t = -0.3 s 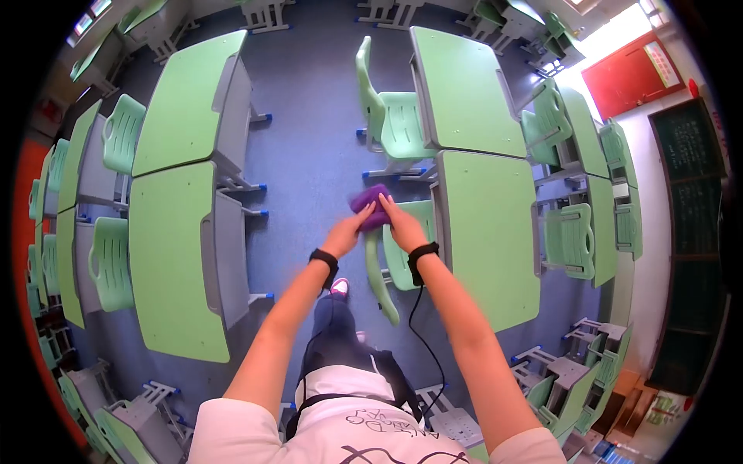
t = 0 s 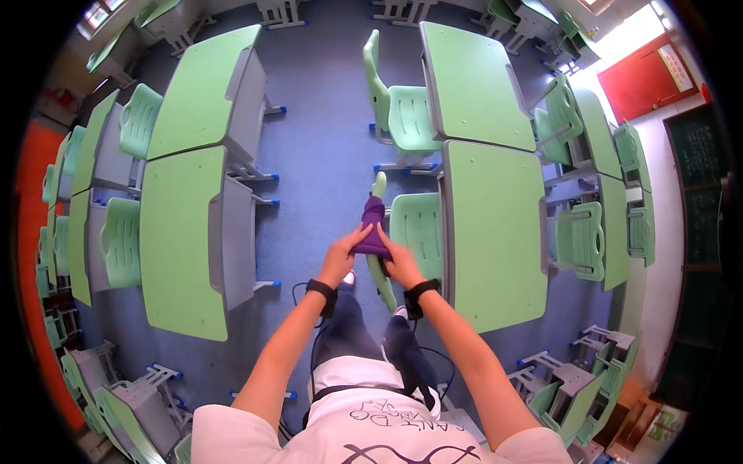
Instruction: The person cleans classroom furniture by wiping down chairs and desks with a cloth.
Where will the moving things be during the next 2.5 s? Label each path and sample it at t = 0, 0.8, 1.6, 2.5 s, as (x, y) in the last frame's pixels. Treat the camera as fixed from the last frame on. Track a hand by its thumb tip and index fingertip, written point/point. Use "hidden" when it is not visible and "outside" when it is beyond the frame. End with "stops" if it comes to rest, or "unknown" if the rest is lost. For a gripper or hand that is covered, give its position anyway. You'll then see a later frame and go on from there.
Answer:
purple cloth: (371, 230) (417, 344) (386, 154) (375, 232)
left hand: (352, 250)/(371, 225) (392, 350)/(406, 333) (360, 166)/(380, 139) (349, 258)/(361, 233)
right hand: (390, 261)/(379, 225) (426, 338)/(415, 330) (415, 165)/(403, 146) (386, 257)/(379, 223)

